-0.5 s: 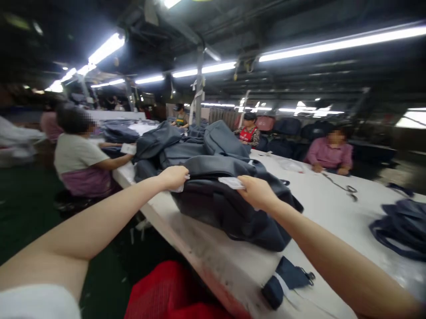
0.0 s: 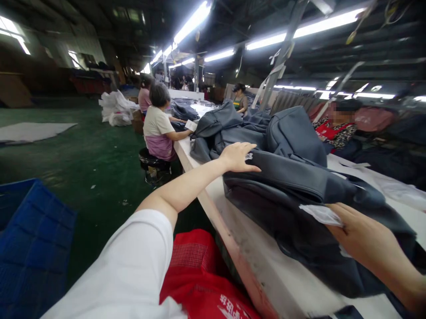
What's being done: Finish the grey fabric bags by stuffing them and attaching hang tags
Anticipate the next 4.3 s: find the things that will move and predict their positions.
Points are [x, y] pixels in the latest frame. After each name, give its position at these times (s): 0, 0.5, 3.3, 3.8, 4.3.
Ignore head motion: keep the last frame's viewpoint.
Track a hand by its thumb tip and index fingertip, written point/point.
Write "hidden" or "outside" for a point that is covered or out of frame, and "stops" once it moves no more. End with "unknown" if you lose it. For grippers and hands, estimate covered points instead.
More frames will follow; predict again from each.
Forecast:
grey fabric bag: [306, 217] [313, 222] hidden [322, 254] [289, 250]
small white tissue: [249, 157] hidden hidden hidden [249, 211]
folded grey strap with white band: [343, 314] [343, 314] [343, 314] [343, 314] outside
left hand: [259, 169]/[253, 148] [291, 177]/[282, 173] unknown

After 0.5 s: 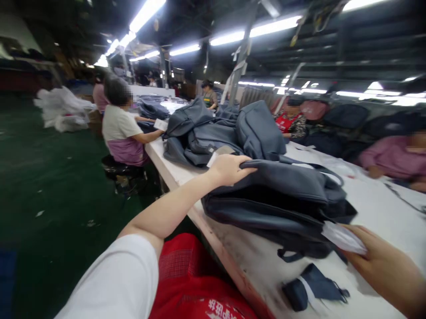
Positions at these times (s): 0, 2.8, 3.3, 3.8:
grey fabric bag: [276, 206] hidden [284, 234] [260, 236]
folded grey strap with white band: [310, 287] [310, 287] [310, 287] [324, 310]

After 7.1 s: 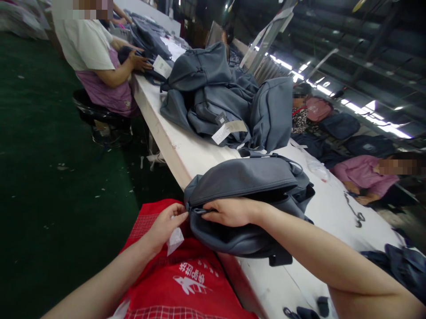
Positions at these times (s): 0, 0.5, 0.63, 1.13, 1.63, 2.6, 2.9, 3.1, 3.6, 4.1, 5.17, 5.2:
grey fabric bag: [248, 204] [245, 205] [245, 206] [248, 201] [265, 218] [295, 228] [320, 246] [288, 229] [290, 225] [291, 229] [279, 220] [279, 222]
small white tissue: [175, 239] [184, 224] [183, 225] [192, 191] [240, 172] [278, 195] [270, 192] [266, 190] [278, 183] [276, 193] [300, 195] [298, 195]
left hand: [188, 213]/[187, 214] [188, 215]/[191, 218] [189, 216]/[191, 217] [209, 199]/[197, 165] [238, 166]/[245, 158] [297, 209]/[287, 200] unknown
right hand: [203, 216]/[207, 221] [197, 216]/[205, 220] [196, 214]/[206, 224] [239, 185]/[238, 170] [247, 237]/[252, 213] [287, 275]/[283, 256] [303, 280]/[297, 266] [306, 285]/[300, 272] [303, 287]/[301, 273] [302, 289]/[298, 272] [303, 201]/[301, 189] [304, 200]/[301, 190]

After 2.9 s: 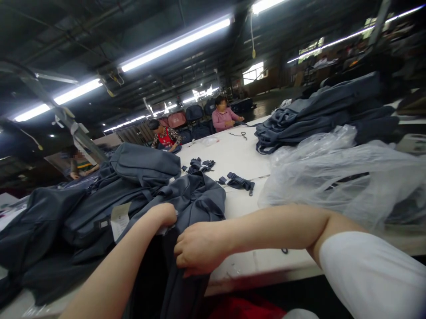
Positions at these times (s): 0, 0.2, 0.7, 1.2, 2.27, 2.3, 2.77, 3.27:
grey fabric bag: [183, 235] [184, 237] [177, 238] [181, 239] [167, 249] [168, 251] [160, 249] [158, 240]
small white tissue: [164, 228] [164, 229] [156, 222] [164, 227] [152, 226] [150, 229] [103, 296] outside
right hand: [185, 277]/[187, 266] [188, 276]/[191, 265] [195, 275]/[193, 264] [196, 276]/[192, 266] [163, 220]/[161, 212] [163, 220]/[161, 212] [165, 209]/[178, 204] [163, 197]/[176, 197]

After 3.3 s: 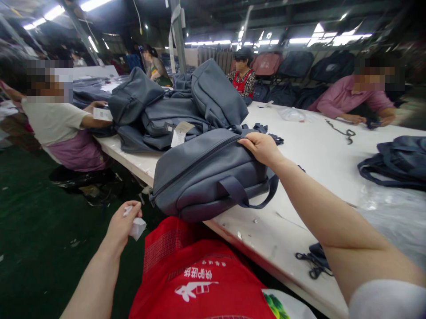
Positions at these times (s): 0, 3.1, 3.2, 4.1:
small white tissue: [135, 222] hidden [226, 226] [245, 216]
black and white hang tags on a string: hidden outside outside [262, 206]
right hand: [239, 141]/[248, 149] outside outside [295, 227]/[287, 245]

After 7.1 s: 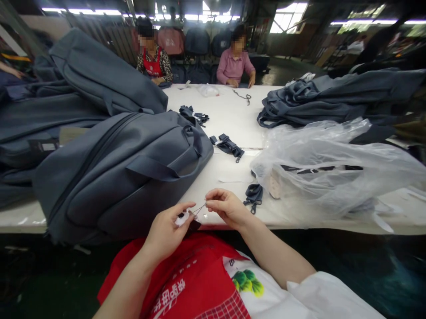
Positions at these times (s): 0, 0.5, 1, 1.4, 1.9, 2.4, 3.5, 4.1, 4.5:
small white tissue: [182, 218] [158, 243] [134, 259] [108, 249] [29, 210] [64, 175] hidden [103, 189] [117, 184]
black and white hang tags on a string: [193, 220] [169, 259] [150, 284] [132, 265] [95, 225] [110, 195] [133, 180] [131, 191] [140, 185]
left hand: [192, 215]/[194, 207] [175, 241]/[176, 234] [154, 255]/[159, 255] [135, 236]/[137, 237] [76, 188]/[88, 192] [96, 161]/[102, 164] [118, 154]/[127, 156] [113, 151]/[114, 165] [121, 156]/[118, 165]
right hand: [207, 205]/[208, 198] [187, 198]/[192, 190] [139, 197]/[140, 184] [142, 189]/[145, 167] [143, 157]/[141, 126] [116, 168]/[114, 161] [123, 133]/[137, 138] [142, 149]/[140, 158] [146, 209]/[128, 178]

